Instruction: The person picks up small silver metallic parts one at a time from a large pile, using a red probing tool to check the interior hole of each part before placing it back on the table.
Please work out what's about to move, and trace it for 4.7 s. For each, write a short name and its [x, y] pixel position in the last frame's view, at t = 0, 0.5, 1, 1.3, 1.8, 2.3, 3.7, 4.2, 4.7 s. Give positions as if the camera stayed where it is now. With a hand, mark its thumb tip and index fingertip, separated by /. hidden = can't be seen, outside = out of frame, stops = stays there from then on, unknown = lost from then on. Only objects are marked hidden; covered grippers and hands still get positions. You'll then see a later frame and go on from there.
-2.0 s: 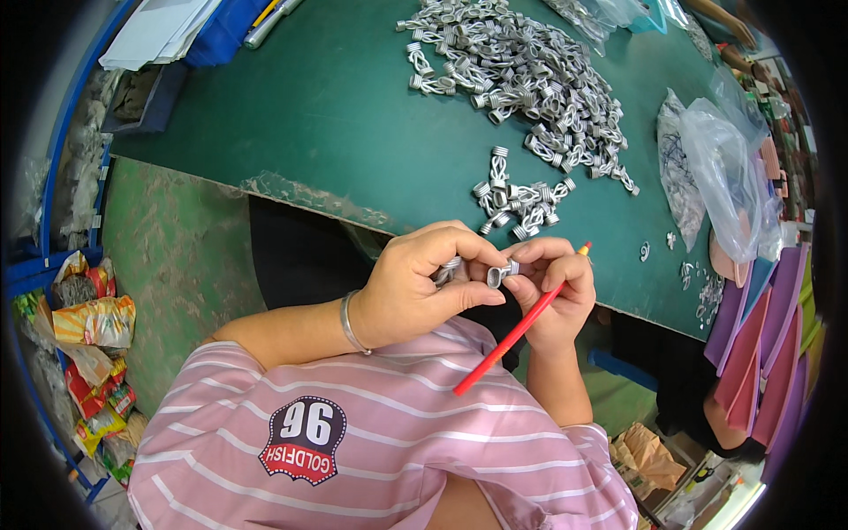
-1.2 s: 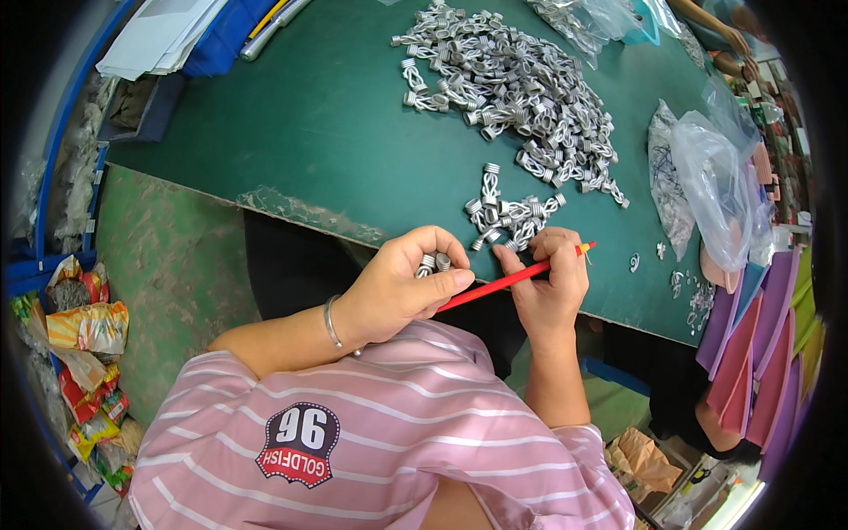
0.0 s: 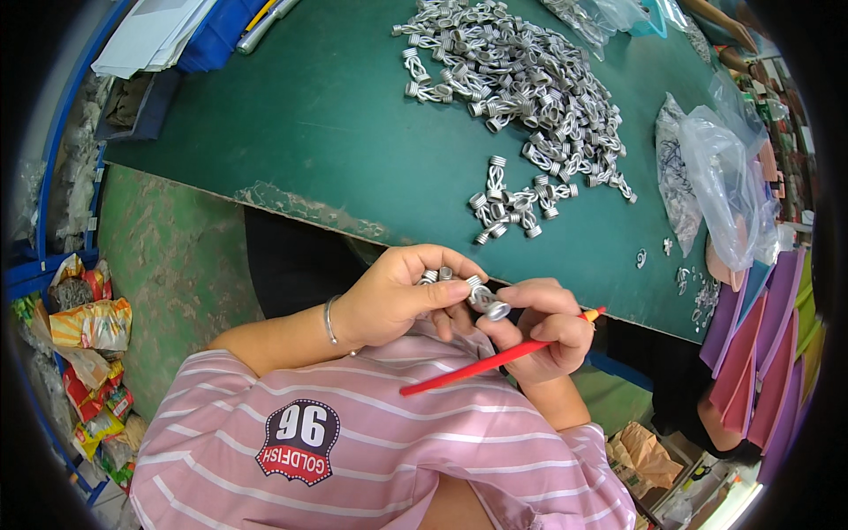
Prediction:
red probing tool: [504, 356] [510, 266] [506, 334] [506, 330] [516, 356] [504, 295] [524, 301] [516, 332] [535, 248]
silver knot-shaped metal part: [527, 220] [522, 208] [476, 278] [483, 287] [476, 275] [418, 231] hidden hidden hidden
silver knot-shaped metal part: hidden hidden [530, 223] [530, 223] [530, 223] [530, 223] [520, 238] [501, 277] [436, 238]
left hand: [463, 282]/[480, 279] [417, 258]/[423, 252] [458, 295]/[465, 269] [467, 306]/[477, 274] [449, 260]/[468, 244] [452, 249]/[453, 216] [435, 308]/[443, 300] [471, 275]/[484, 258] [457, 245]/[456, 242]
right hand: [477, 329]/[536, 331] [515, 233]/[531, 247] [492, 289]/[529, 292] [494, 291]/[532, 292] [500, 294]/[548, 298] [505, 242]/[531, 260] [529, 253]/[556, 264] [500, 294]/[553, 301] [544, 207]/[563, 215]

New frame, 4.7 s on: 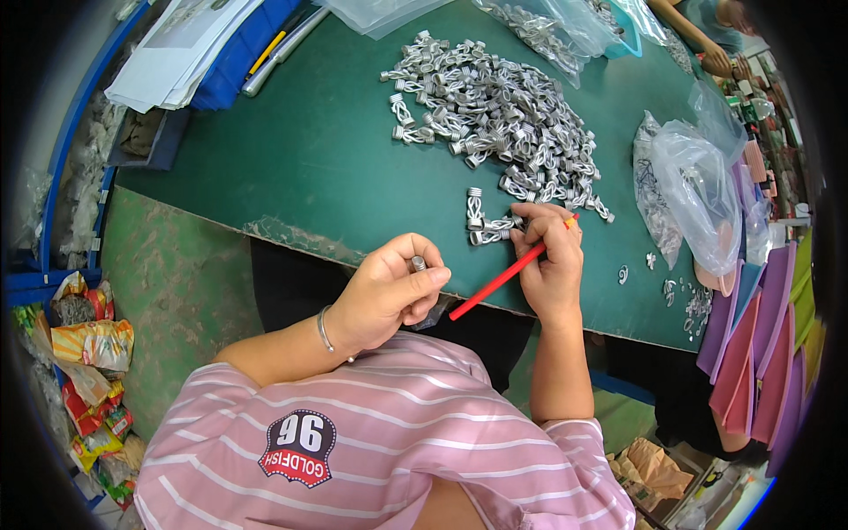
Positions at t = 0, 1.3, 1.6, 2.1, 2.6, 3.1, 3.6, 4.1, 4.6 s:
red probing tool: [513, 270] [512, 304] [501, 290] [506, 343] [481, 254] [498, 326] [529, 280] [553, 331] [508, 337]
silver knot-shaped metal part: [419, 265] [396, 342] hidden hidden hidden hidden hidden hidden hidden
silver knot-shaped metal part: [504, 224] [413, 316] hidden hidden hidden hidden hidden hidden hidden
silver knot-shaped metal part: [489, 236] [489, 236] [487, 239] [470, 290] [376, 237] [412, 271] [401, 273] hidden hidden
silver knot-shaped metal part: [474, 208] [474, 208] [474, 208] [474, 208] [474, 208] [465, 273] [414, 279] hidden hidden
silver knot-shaped metal part: hidden [522, 230] [522, 230] [522, 230] [522, 230] [522, 230] [529, 237] [515, 270] [490, 281]
left hand: [438, 271]/[438, 268] [420, 316]/[439, 307] [403, 296]/[405, 285] [456, 304]/[466, 278] [402, 238]/[404, 235] [453, 286]/[456, 258] [420, 292]/[430, 287] [399, 324]/[407, 303] [460, 277]/[469, 276]
right hand: [521, 232]/[537, 239] [512, 260]/[535, 274] [504, 258]/[524, 270] [489, 293]/[521, 297] [477, 226]/[504, 227] [481, 275]/[509, 281] [536, 253]/[559, 262] [539, 261]/[557, 273] [495, 299]/[530, 314]

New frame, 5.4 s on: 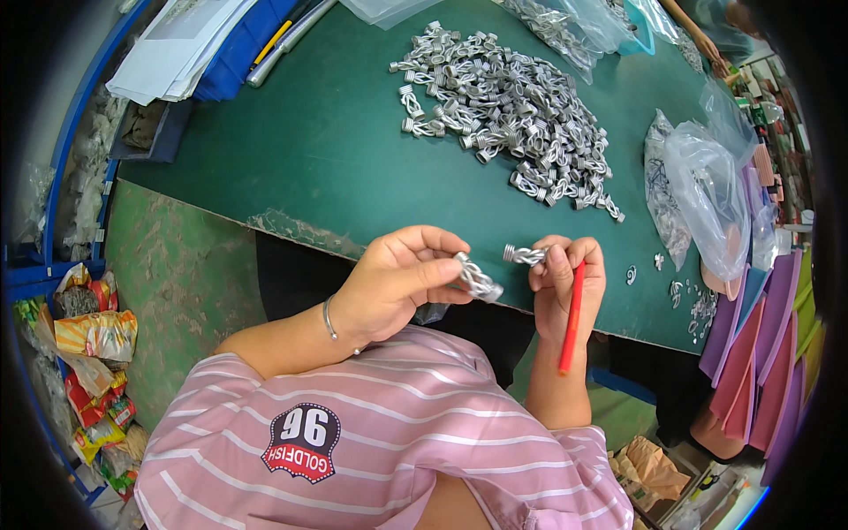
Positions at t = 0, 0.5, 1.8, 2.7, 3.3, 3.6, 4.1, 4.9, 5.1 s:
red probing tool: [574, 313] [531, 337] [552, 318] [506, 321] [700, 227] [672, 39] [558, 116] [549, 61] [540, 81]
pile of silver metal parts: [510, 110] [510, 110] [510, 110] [510, 110] [510, 110] [510, 110] [497, 115] [480, 153] [471, 160]
silver knot-shaped metal part: [477, 278] [431, 260] [437, 264] [438, 264] [427, 254] [436, 252] hidden hidden hidden
silver knot-shaped metal part: [525, 254] [498, 267] [480, 265] [493, 268] [744, 189] hidden hidden hidden hidden
left hand: [455, 259]/[462, 242] [473, 283]/[473, 252] [467, 276]/[467, 264] [463, 273]/[470, 257] [451, 258]/[444, 255] [453, 256]/[455, 246] [441, 34]/[447, 35] [428, 42]/[435, 53] [441, 40]/[446, 53]
right hand: [555, 246]/[571, 260] [523, 274]/[548, 275] [492, 276]/[505, 280] [487, 275]/[535, 283] [731, 179]/[749, 200] [674, 17]/[680, 24] [536, 89]/[545, 76] [526, 28]/[521, 30] [487, 54]/[472, 62]

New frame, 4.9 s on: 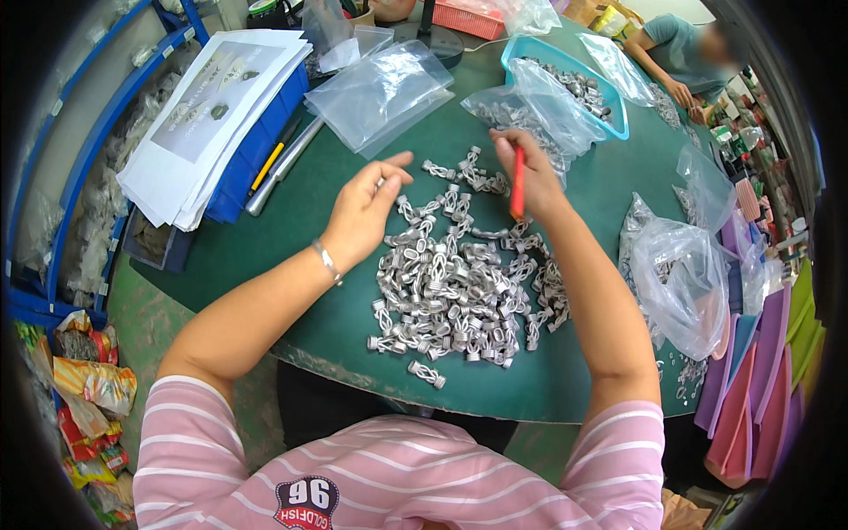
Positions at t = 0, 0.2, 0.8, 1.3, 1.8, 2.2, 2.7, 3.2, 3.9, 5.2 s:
red probing tool: [518, 179] [507, 209] [519, 348] [577, 278] [536, 446] [409, 344] [453, 369] [568, 411] [533, 430] [452, 411]
pile of silver metal parts: [457, 278] [449, 284] [436, 287] [451, 283] stops
silver knot-shaped metal part: hidden hidden hidden hidden hidden hidden [428, 301] [505, 351] [519, 350] hidden
left hand: [403, 182]/[411, 189] [417, 172]/[423, 183] [440, 210]/[439, 221] [368, 403]/[371, 404] [429, 396]/[446, 379] [442, 407]/[462, 393] [393, 511]/[432, 488] outside outside unknown
right hand: [496, 149]/[492, 148] [457, 190]/[445, 195] [501, 275]/[499, 254] [538, 235]/[523, 231] [493, 403]/[505, 406] [414, 304]/[425, 305] [453, 311]/[473, 313] [530, 360]/[545, 352] [521, 369]/[563, 363] [456, 379]/[466, 385]

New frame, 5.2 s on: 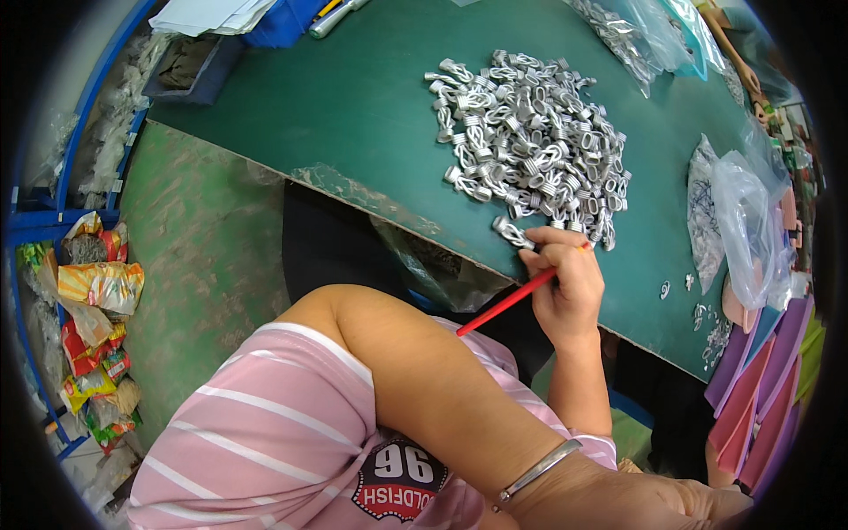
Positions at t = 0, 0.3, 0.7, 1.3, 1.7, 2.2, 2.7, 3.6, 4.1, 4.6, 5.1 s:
red probing tool: [522, 291] [596, 333] [559, 346] [549, 346] [540, 347] [565, 275] [590, 351] [548, 377] [606, 315] [561, 351] [564, 324]
silver knot-shaped metal part: [513, 235] [564, 253] [541, 279] [548, 275] [544, 276] [497, 247] [510, 258] [494, 294] hidden hidden hidden
silver knot-shaped metal part: hidden hidden hidden hidden hidden [575, 225] [553, 268] [510, 276] hidden hidden hidden
silver knot-shaped metal part: hidden hidden hidden hidden hidden hidden hidden hidden [602, 234] [546, 280] [495, 273]
right hand: [531, 254]/[547, 259] [589, 256]/[602, 266] [552, 282]/[577, 286] [550, 290]/[594, 304] [542, 298]/[582, 317] [565, 239]/[589, 247] [583, 274]/[599, 285] [545, 306]/[581, 323] [619, 237]/[630, 256] [556, 290]/[586, 297] [567, 269]/[597, 289]

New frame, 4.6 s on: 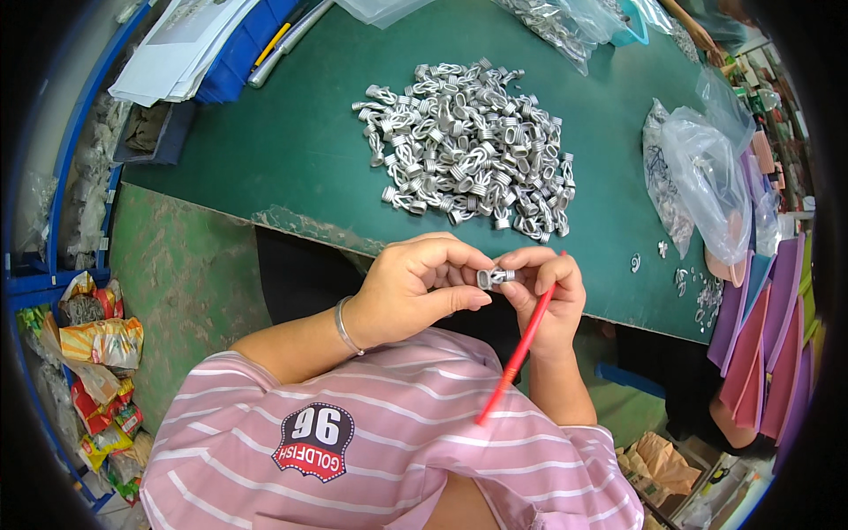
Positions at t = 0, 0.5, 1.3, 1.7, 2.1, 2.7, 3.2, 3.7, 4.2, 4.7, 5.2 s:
red probing tool: [523, 342] [522, 316] [531, 345] [511, 344] [510, 281] [529, 346] [507, 356] [578, 353] [576, 329] [527, 348] [546, 273]
silver knot-shaped metal part: [494, 277] [443, 279] [455, 277] [450, 262] [429, 265] [431, 285] [429, 283] [424, 278] [422, 275] [424, 304] hidden
silver knot-shaped metal part: hidden hidden [499, 279] [499, 275] [450, 261] [444, 276] [444, 274] [436, 270] [433, 266] [436, 302] hidden
silver knot-shaped metal part: hidden hidden [529, 237] [529, 237] [525, 234] [492, 280] [495, 287] [495, 275] [489, 268] [466, 292] hidden
left hand: [478, 288]/[488, 262] [457, 255]/[472, 261] [482, 296]/[487, 267] [475, 272]/[483, 257] [444, 231]/[462, 226] [481, 294]/[485, 268] [476, 285]/[488, 267] [470, 282]/[474, 278] [470, 283]/[472, 269] [460, 272]/[479, 267] [414, 297]/[416, 274]
right hand: [508, 284]/[541, 285] [517, 262]/[549, 276] [511, 281]/[542, 284] [509, 300]/[556, 304] [520, 238]/[545, 251] [509, 284]/[540, 288] [497, 306]/[551, 312] [562, 274]/[565, 250] [548, 283]/[550, 261] [485, 308]/[527, 309] [556, 243]/[574, 244]

